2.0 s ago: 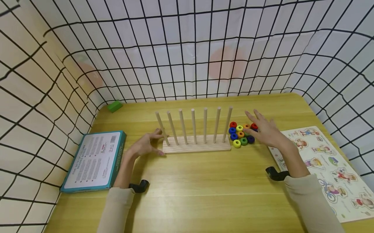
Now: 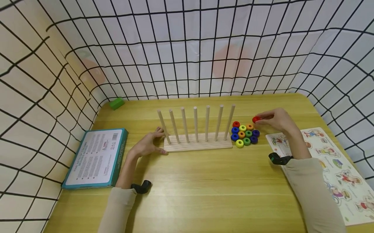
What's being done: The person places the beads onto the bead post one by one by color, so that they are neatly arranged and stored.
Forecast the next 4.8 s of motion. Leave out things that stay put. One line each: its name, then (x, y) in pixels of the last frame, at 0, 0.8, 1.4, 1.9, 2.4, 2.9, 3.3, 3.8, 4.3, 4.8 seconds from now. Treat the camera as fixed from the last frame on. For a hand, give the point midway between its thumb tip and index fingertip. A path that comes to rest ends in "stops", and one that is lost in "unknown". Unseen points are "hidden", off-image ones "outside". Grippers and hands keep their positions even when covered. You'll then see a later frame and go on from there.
red wooden ring bead: (257, 120) (213, 92) (165, 104) (159, 112) (163, 124) (170, 143) stops
right hand: (258, 119) (216, 93) (167, 105) (160, 113) (162, 111) (230, 88) (242, 112) (239, 122) stops

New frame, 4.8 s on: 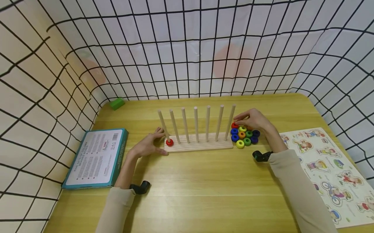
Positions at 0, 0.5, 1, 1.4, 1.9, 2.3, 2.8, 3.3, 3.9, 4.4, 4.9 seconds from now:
red wooden ring bead: (235, 126) (234, 125) (236, 122) (238, 109) (220, 85) (181, 96) (160, 109) (159, 112) (169, 140) stops
right hand: (237, 122) (236, 125) (237, 122) (240, 110) (222, 86) (183, 97) (162, 111) (161, 114) (190, 92) (245, 107) (249, 123)

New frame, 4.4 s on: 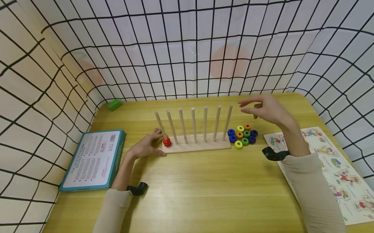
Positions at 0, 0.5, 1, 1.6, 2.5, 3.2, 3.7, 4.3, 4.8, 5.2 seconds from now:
yellow wooden ring bead: (240, 129) (240, 129) (240, 129) (240, 128) (237, 104) (178, 99) (168, 107) (167, 112) (177, 142) (177, 142)
right hand: (242, 107) (247, 123) (247, 125) (242, 127) (241, 104) (181, 100) (170, 108) (168, 113) (172, 108) (217, 93)

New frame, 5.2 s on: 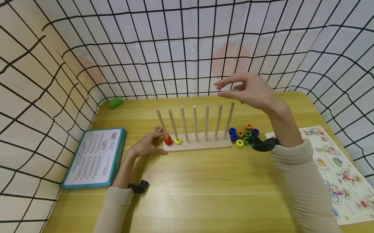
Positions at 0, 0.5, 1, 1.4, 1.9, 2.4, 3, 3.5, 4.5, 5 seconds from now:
yellow wooden ring bead: (240, 143) (240, 143) (240, 143) (240, 143) (240, 143) (240, 143) (242, 136) (244, 104) (169, 106) (169, 111)
right hand: (219, 92) (248, 119) (242, 140) (242, 142) (241, 143) (240, 144) (243, 137) (246, 104) (169, 108) (168, 113)

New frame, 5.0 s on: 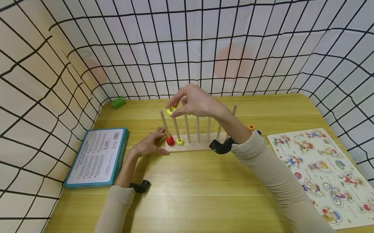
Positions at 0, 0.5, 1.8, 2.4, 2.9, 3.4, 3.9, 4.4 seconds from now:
yellow wooden ring bead: (171, 111) (177, 129) (179, 139) stops
purple wooden ring bead: (257, 133) (257, 133) (257, 133) (257, 133) (257, 133) (257, 133) (258, 132) (260, 109)
right hand: (171, 113) (175, 111) (255, 120) (260, 129) (260, 132) (259, 133) (259, 132) (263, 108)

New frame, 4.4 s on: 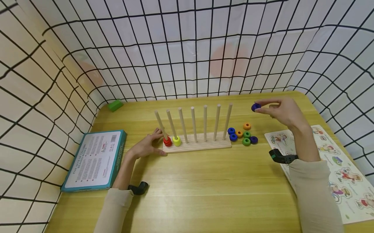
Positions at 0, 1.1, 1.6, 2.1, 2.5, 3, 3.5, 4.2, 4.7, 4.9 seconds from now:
purple wooden ring bead: (256, 107) (180, 109) (180, 110) (186, 141) stops
right hand: (258, 107) (180, 109) (180, 112) (184, 108) (218, 97) (253, 114) (250, 124) stops

